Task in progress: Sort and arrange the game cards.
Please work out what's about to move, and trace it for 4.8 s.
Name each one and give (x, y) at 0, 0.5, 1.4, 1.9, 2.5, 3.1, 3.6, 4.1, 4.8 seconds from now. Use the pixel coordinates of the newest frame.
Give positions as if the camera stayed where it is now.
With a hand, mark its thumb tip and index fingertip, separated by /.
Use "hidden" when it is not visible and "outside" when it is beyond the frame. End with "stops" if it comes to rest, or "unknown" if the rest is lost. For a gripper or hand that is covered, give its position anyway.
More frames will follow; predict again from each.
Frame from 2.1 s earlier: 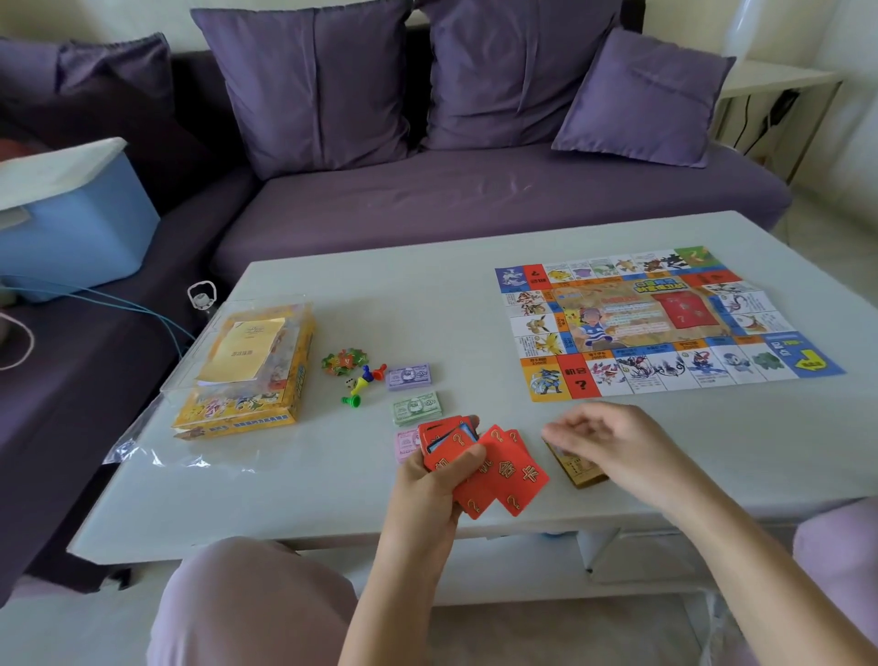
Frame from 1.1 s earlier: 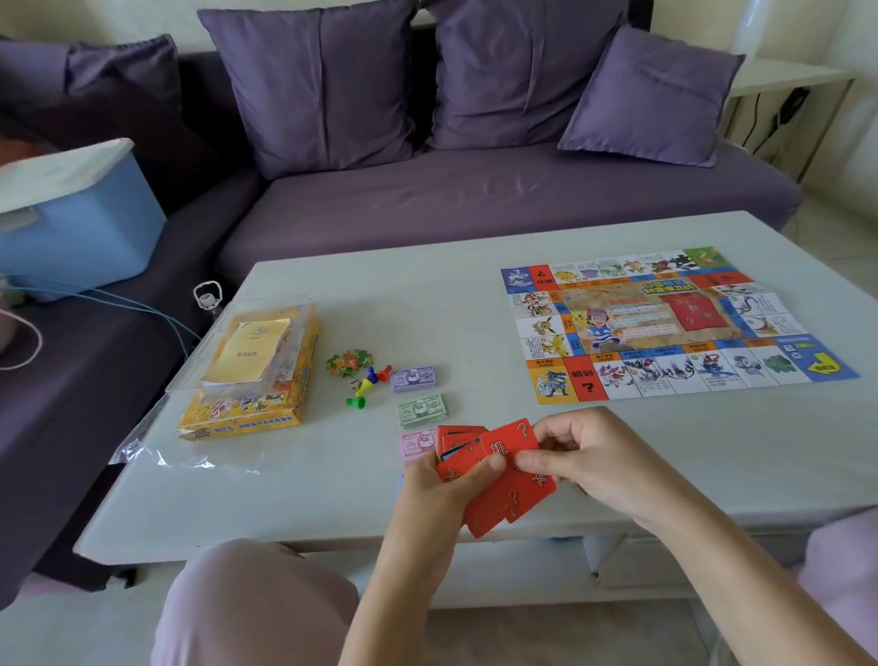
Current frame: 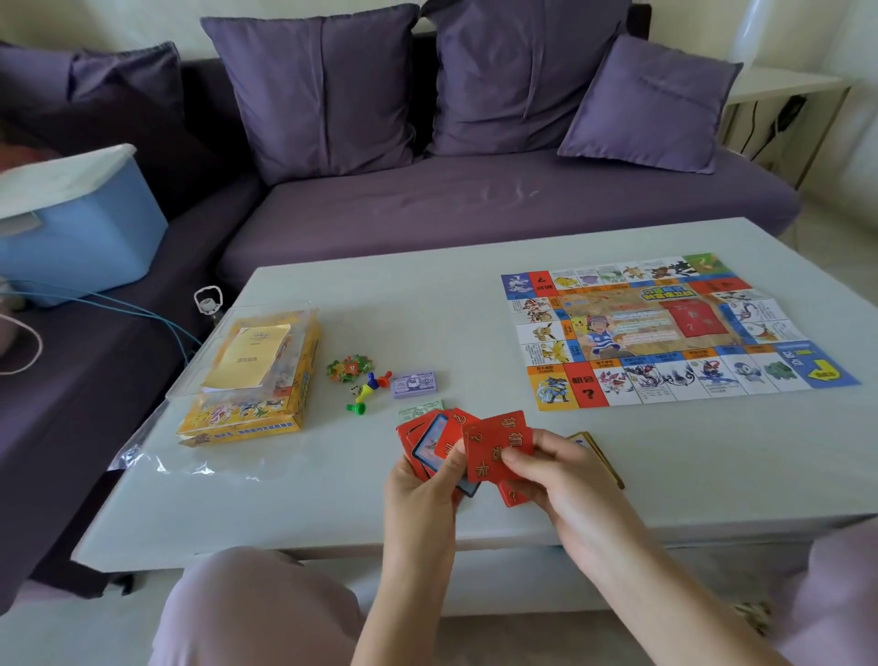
stack of mixed game cards: (434, 445) (430, 460) (416, 471) (466, 510) (467, 493) (476, 473) (477, 471) (450, 452) (448, 467)
pile of red chance cards: (514, 493) (514, 493) (507, 476) (505, 464) (516, 472) stops
blue character card: (438, 448) (459, 444) (439, 458) (486, 494) (487, 473) (569, 428) (593, 453) (593, 475) (593, 475)
red chance card: hidden hidden hidden hidden hidden (476, 473) (480, 471) (498, 467) (545, 435)
left hand: (463, 438)/(465, 426) (444, 430)/(452, 429) (429, 442)/(432, 445) (476, 478)/(482, 482) (471, 459)/(478, 461) (481, 443)/(498, 448) (467, 456)/(490, 446) (478, 453)/(481, 438) (452, 456)/(460, 445)
right hand: (500, 452)/(492, 438) (537, 400)/(504, 378) (535, 494)/(482, 441) (512, 500)/(496, 448) (508, 501)/(475, 446) (565, 418)/(563, 425) (590, 439)/(601, 461) (532, 438)/(544, 454) (524, 408)/(518, 420)

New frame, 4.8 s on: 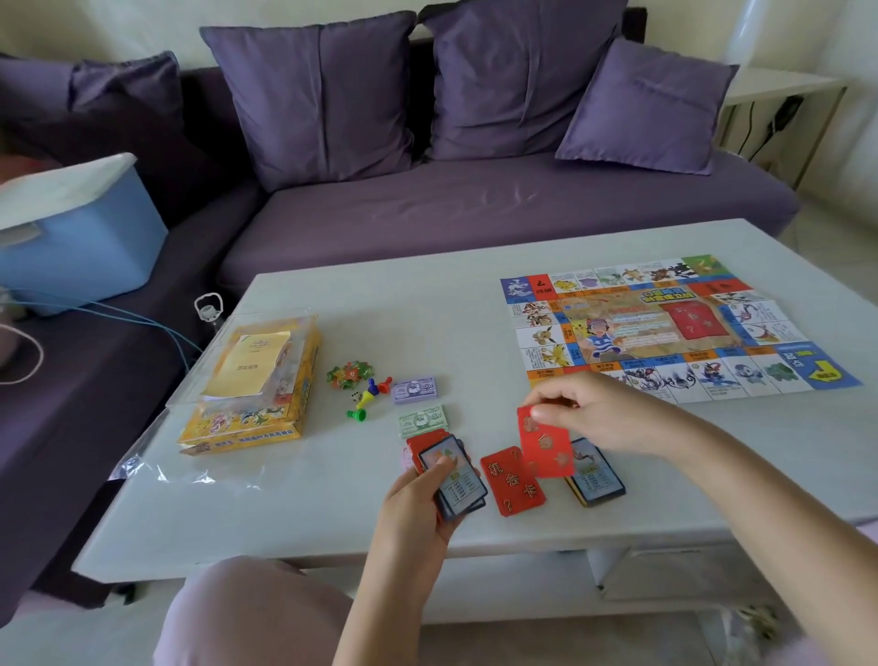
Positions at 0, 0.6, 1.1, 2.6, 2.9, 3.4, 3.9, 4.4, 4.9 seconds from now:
stack of mixed game cards: (449, 474) (457, 476) (449, 467) (460, 469) (465, 472) (501, 508) (466, 472) (492, 471) (482, 466)
pile of red chance cards: (512, 482) (513, 481) (510, 478) (519, 505) stops
red chance card: (546, 441) (514, 479) hidden hidden hidden hidden hidden hidden hidden
bunch of blue and yellow character cards: (453, 475) (462, 478) (458, 468) (514, 460) (525, 457) (552, 502) (525, 444) (544, 440) (552, 438)
left hand: (453, 463)/(461, 452) (462, 466)/(472, 455) (459, 456)/(466, 446) (494, 477)/(495, 453) (495, 475)/(492, 451) (533, 521)/(529, 504) (502, 470)/(495, 452) (504, 474)/(510, 453) (494, 469)/(494, 452)
right hand: (524, 414)/(518, 425) (510, 498)/(486, 434) (495, 481)/(479, 455) (520, 472)/(519, 458) (532, 470)/(527, 461) (543, 483)/(532, 482) (533, 451)/(559, 492) (543, 448)/(532, 426) (557, 443)/(552, 449)

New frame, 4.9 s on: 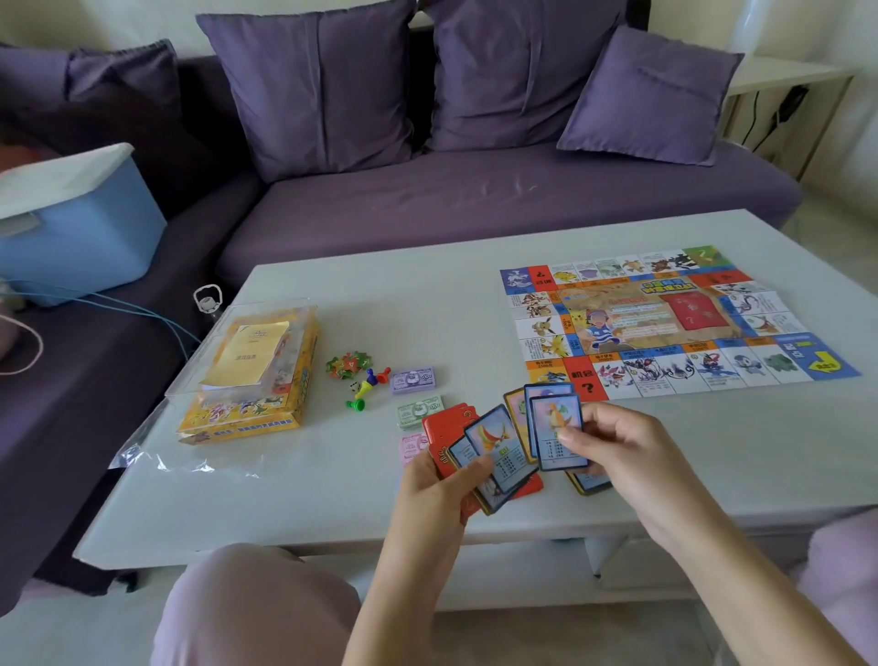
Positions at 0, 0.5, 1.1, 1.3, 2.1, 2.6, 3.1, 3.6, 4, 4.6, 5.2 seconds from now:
stack of mixed game cards: (480, 455) (481, 471) (480, 476) (501, 505) (487, 469) (492, 476) (495, 472) (485, 462) (484, 471) (456, 469) (456, 459)
bunch of blue and yellow character cards: (550, 427) (548, 443) (548, 424) (557, 459) (550, 425) (566, 412) (562, 449) (566, 447) (580, 442) (579, 449) (555, 443)
red chance card: hidden hidden hidden hidden hidden hidden hidden hidden (484, 469) (456, 466) (455, 456)
left hand: (492, 458)/(492, 441) (506, 462)/(500, 444) (493, 456)/(497, 449) (519, 491)/(522, 478) (514, 460)/(511, 444) (519, 470)/(504, 451) (516, 482)/(523, 454) (503, 460)/(512, 438) (513, 454)/(514, 446) (475, 443)/(479, 435) (445, 441)/(478, 420)
right hand: (555, 431)/(551, 438) (550, 451)/(530, 435) (552, 426)/(552, 429) (549, 444)/(547, 453) (541, 446)/(528, 435) (566, 415)/(552, 422) (554, 456)/(539, 448) (565, 460)/(548, 446) (582, 452)/(567, 427) (557, 473)/(584, 403) (559, 447)/(556, 419)

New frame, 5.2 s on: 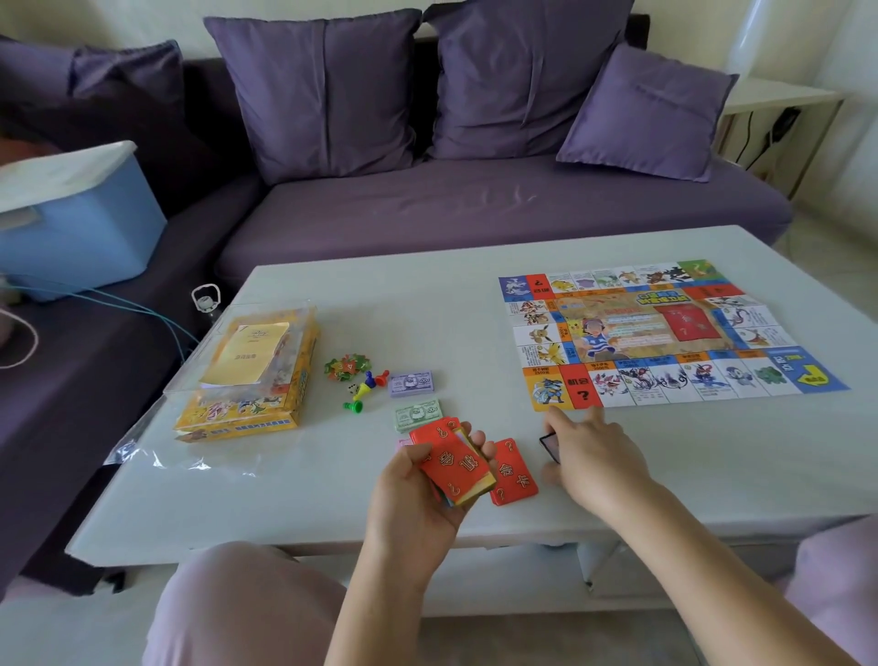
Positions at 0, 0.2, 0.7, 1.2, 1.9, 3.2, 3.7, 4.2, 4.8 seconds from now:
stack of mixed game cards: (453, 461) (454, 459) (435, 460) (425, 459) (420, 454) (451, 450) (443, 443) (438, 443) (469, 459)
bunch of blue and yellow character cards: (551, 446) (548, 445) (566, 469) stops
red chance card: (451, 459) (453, 455) (472, 445) (513, 435) (509, 481) hidden hidden hidden hidden
character cards with yellow top card: hidden hidden (438, 471) (433, 466) (427, 459) (506, 442) (514, 442) (530, 432) (552, 444)
left hand: (442, 444)/(475, 423) (451, 440)/(471, 420) (467, 438)/(465, 429) (426, 440)/(436, 425) (418, 447)/(433, 417) (470, 454)/(483, 432) (471, 456)/(477, 434) (471, 452)/(462, 427) (502, 473)/(501, 451)
right hand: (554, 453)/(551, 425) (560, 441)/(551, 417) (474, 462)/(481, 457) (511, 428)/(497, 410) (528, 506)/(467, 451) (495, 448)/(508, 443) (507, 446)/(509, 444) (527, 434)/(522, 426) (551, 438)/(532, 435)

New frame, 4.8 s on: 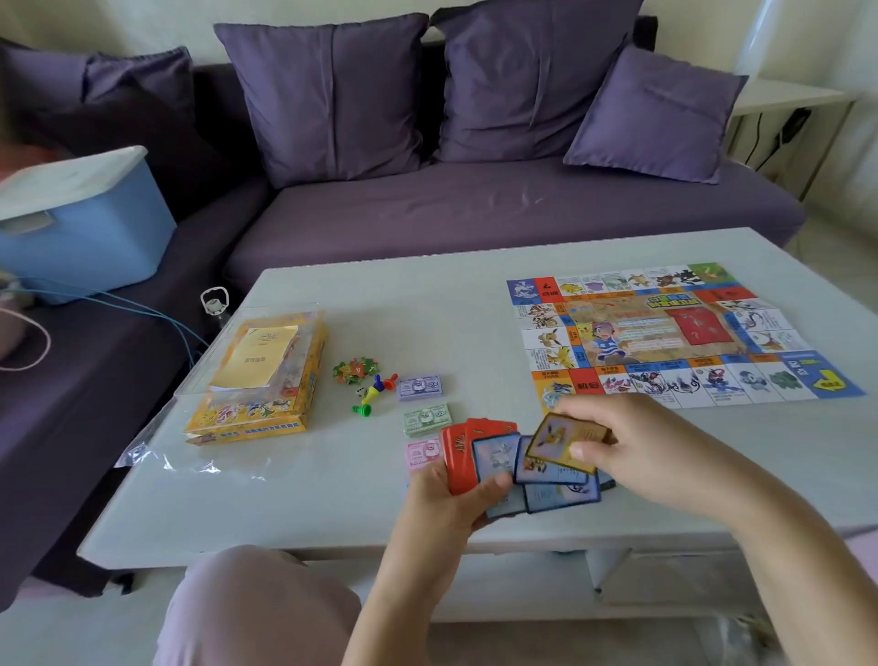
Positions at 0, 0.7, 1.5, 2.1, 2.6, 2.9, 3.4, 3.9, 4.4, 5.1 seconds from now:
stack of mixed game cards: (480, 464) (458, 459) (472, 456) (449, 461) (447, 463) (445, 464) (426, 455) (455, 481) (449, 463) (482, 461)
pile of red chance cards: (521, 480) (521, 480) (521, 480) (521, 480) (521, 480) (521, 480) (504, 474) (500, 478) (516, 494) (516, 494)
character cards with yellow top card: (564, 449) (569, 408) (575, 418) (599, 436) (565, 454) (557, 450) hidden hidden hidden (588, 484)
left hand: (514, 479)/(513, 456) (486, 469)/(480, 443) (490, 459)/(494, 440) (468, 444)/(474, 441) (444, 437)/(465, 446) (436, 436)/(463, 443) (410, 440)/(444, 431) (444, 460)/(465, 464) (449, 443)/(464, 440) (493, 452)/(492, 445)
right hand: (563, 443)/(544, 440) (549, 427)/(543, 403) (568, 429)/(558, 416) (604, 438)/(598, 400) (559, 468)/(554, 415) (553, 460)/(555, 428) (524, 509)/(474, 420) (527, 479)/(508, 458) (487, 437)/(480, 410) (502, 467)/(499, 459)

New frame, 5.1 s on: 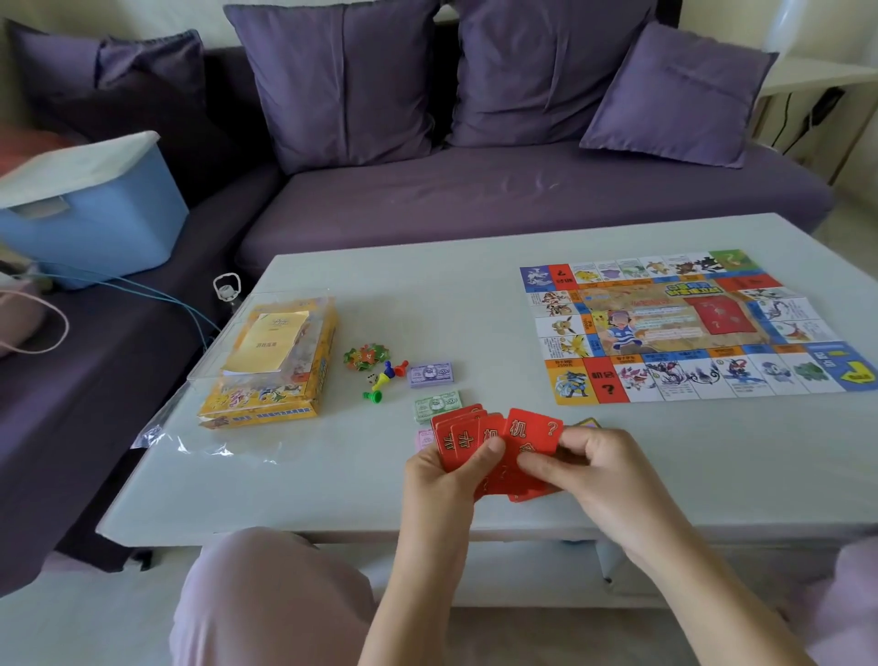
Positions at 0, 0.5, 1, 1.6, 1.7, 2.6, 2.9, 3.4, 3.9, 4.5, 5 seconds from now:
stack of mixed game cards: (494, 449) (500, 433) (511, 479) (527, 473) (519, 451) (487, 439) (485, 440) (492, 433) (496, 433) (506, 432) (510, 428)
left hand: (505, 440)/(504, 434) (483, 434)/(492, 423) (514, 480)/(509, 462) (507, 434)/(521, 479) (490, 418)/(515, 452) (495, 443)/(491, 421) (495, 448)/(493, 426) (497, 445)/(502, 425) (497, 452)/(495, 429) (517, 450)/(510, 425) (497, 442)/(485, 423)
right hand: (514, 455)/(512, 447) (550, 428)/(540, 411) (581, 422)/(597, 439) (530, 462)/(525, 448) (528, 445)/(521, 426) (523, 441)/(525, 433) (521, 447)/(521, 436) (527, 449)/(525, 424) (533, 440)/(529, 433) (542, 432)/(543, 428) (563, 421)/(561, 406)

